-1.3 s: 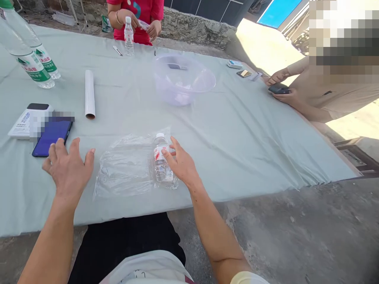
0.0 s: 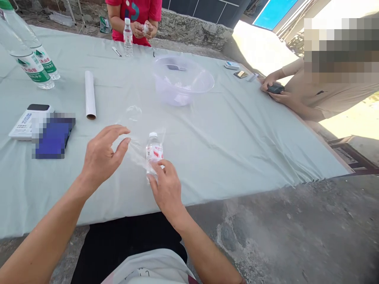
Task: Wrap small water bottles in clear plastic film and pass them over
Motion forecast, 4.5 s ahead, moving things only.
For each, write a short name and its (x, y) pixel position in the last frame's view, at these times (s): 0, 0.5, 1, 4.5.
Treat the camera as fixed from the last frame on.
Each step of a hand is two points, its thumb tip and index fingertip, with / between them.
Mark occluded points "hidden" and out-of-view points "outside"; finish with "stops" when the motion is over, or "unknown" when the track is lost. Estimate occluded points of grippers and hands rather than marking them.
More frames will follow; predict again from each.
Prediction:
small water bottle with red and white label: (154, 156) (133, 157) (125, 159) (141, 69)
sheet of clear plastic film: (140, 148) (126, 147) (122, 155) (141, 70)
left hand: (126, 138)/(129, 132) (131, 155)/(136, 156) (137, 174)/(120, 156) (134, 134)/(136, 130)
right hand: (152, 174)/(149, 166) (106, 198)/(113, 195) (105, 128)/(110, 142) (185, 55)/(183, 69)

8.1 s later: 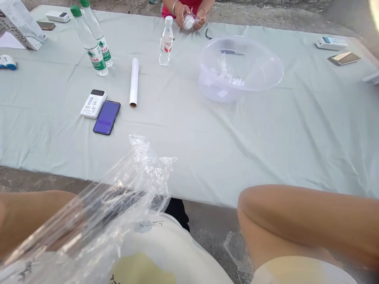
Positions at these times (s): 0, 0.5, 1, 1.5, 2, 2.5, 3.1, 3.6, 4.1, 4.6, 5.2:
small water bottle with red and white label: (166, 41) (166, 41) (166, 41) (166, 41) (166, 41) (166, 41) (166, 41) (164, 39) (169, 69) (181, 132) (181, 134)
sheet of clear plastic film: hidden hidden (159, 139) (157, 143) (167, 133) (156, 132) (167, 142) (165, 144) (166, 140) (159, 142) (160, 142)

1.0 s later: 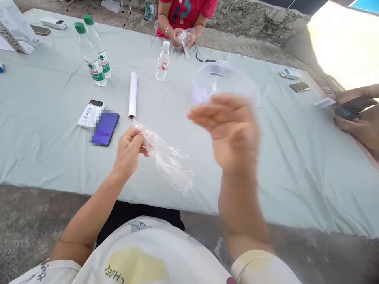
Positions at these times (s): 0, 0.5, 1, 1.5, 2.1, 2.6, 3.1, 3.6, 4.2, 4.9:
small water bottle with red and white label: (163, 62) (163, 62) (163, 62) (163, 62) (163, 62) (162, 61) (168, 88) (179, 146) stops
sheet of clear plastic film: (166, 159) (158, 157) (167, 148) (156, 145) (166, 155) (164, 157) (164, 153) (158, 155) (160, 156) (158, 145)
left hand: (145, 134)/(143, 141) (146, 142)/(141, 146) (161, 143)/(154, 140) (129, 139)/(125, 137) (168, 155)/(168, 148) (170, 166)/(168, 145) (167, 165)/(166, 145) (166, 165)/(166, 146) (157, 149)/(160, 138) (143, 126)/(145, 122)
right hand: (199, 127)/(190, 111) (174, 147)/(175, 149) (188, 139)/(177, 140) (183, 145)/(181, 148) (193, 147)/(192, 149) (155, 72)/(172, 66) (167, 95)/(169, 96) (174, 151)/(182, 150) (191, 154)/(190, 157) (178, 159)/(180, 153)

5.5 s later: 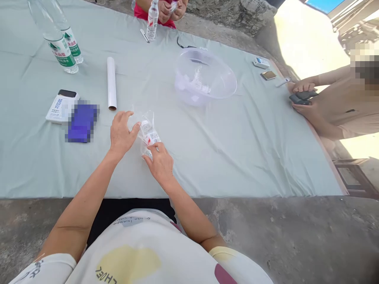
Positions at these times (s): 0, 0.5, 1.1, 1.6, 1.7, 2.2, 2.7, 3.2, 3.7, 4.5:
small water bottle with red and white label: (152, 138) (150, 140) (149, 140) (145, 141) (143, 143) (130, 149) (111, 150) (87, 156) (111, 136) (161, 68)
sheet of clear plastic film: (146, 133) (139, 135) (130, 145) (123, 140) (125, 143) (109, 151) (98, 150) (77, 156) (108, 132) (161, 67)
left hand: (138, 124)/(134, 115) (132, 147)/(135, 151) (99, 160)/(100, 162) (131, 154)/(140, 149) (120, 155)/(129, 145) (130, 151)/(132, 147) (109, 136)/(116, 135) (115, 170)/(103, 157) (105, 145)/(107, 142) (141, 116)/(142, 111)
right hand: (145, 155)/(148, 149) (147, 155)/(149, 146) (147, 154)/(145, 148) (141, 157)/(139, 158) (132, 160)/(133, 164) (141, 153)/(140, 150) (115, 175)/(113, 166) (110, 145)/(112, 133) (137, 125)/(132, 125) (161, 83)/(165, 83)

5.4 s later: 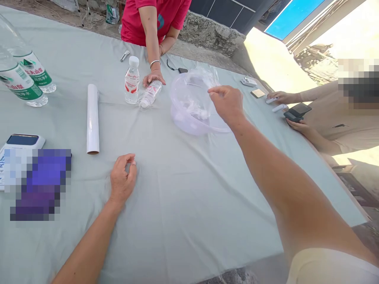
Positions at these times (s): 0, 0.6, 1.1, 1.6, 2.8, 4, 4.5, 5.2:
small water bottle with red and white label: (132, 80) (132, 80) (132, 80) (132, 80) (132, 80) hidden (157, 184) (153, 195)
sheet of clear plastic film: (203, 85) (118, 184) (138, 206) (145, 208) (163, 188) (141, 184) (128, 189) (134, 193)
left hand: (133, 162)/(136, 158) (131, 189)/(129, 179) (89, 205)/(96, 205) (136, 196)/(126, 204) (166, 195)/(172, 192) (138, 217)/(137, 182) (117, 227)/(115, 193) (157, 207)/(152, 186)
right hand: (214, 93)/(207, 95) (157, 192)/(153, 188) (152, 194)/(159, 195) (180, 188)/(182, 196) (146, 218)/(141, 203) unknown

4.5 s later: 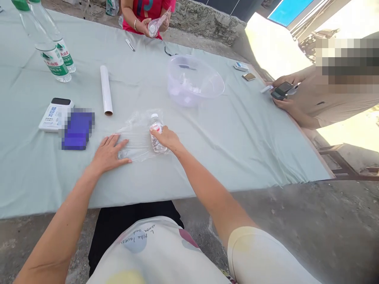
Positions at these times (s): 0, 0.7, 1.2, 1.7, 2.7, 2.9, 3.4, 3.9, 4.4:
small water bottle with red and white label: (158, 133) (156, 135) (158, 132) (149, 135) (132, 144) (130, 147) (121, 148) (99, 156) (95, 148)
sheet of clear plastic film: (137, 137) (142, 136) (143, 135) (139, 141) (130, 142) (133, 147) (121, 145) (98, 155) (96, 150)
left hand: (131, 160)/(128, 141) (158, 141)/(154, 132) (159, 143)/(153, 135) (126, 125)/(124, 116) (119, 134)/(125, 133) (122, 132)/(125, 133) (114, 140)/(115, 137) (114, 166)/(97, 155) (68, 152)/(75, 151)
right hand: (151, 130)/(160, 133) (167, 132)/(169, 132) (168, 144)/(167, 146) (150, 154)/(145, 153) (133, 168)/(135, 168) (131, 171)/(129, 167) (123, 163)/(123, 149) (104, 145)/(100, 153) (117, 132)/(114, 140)

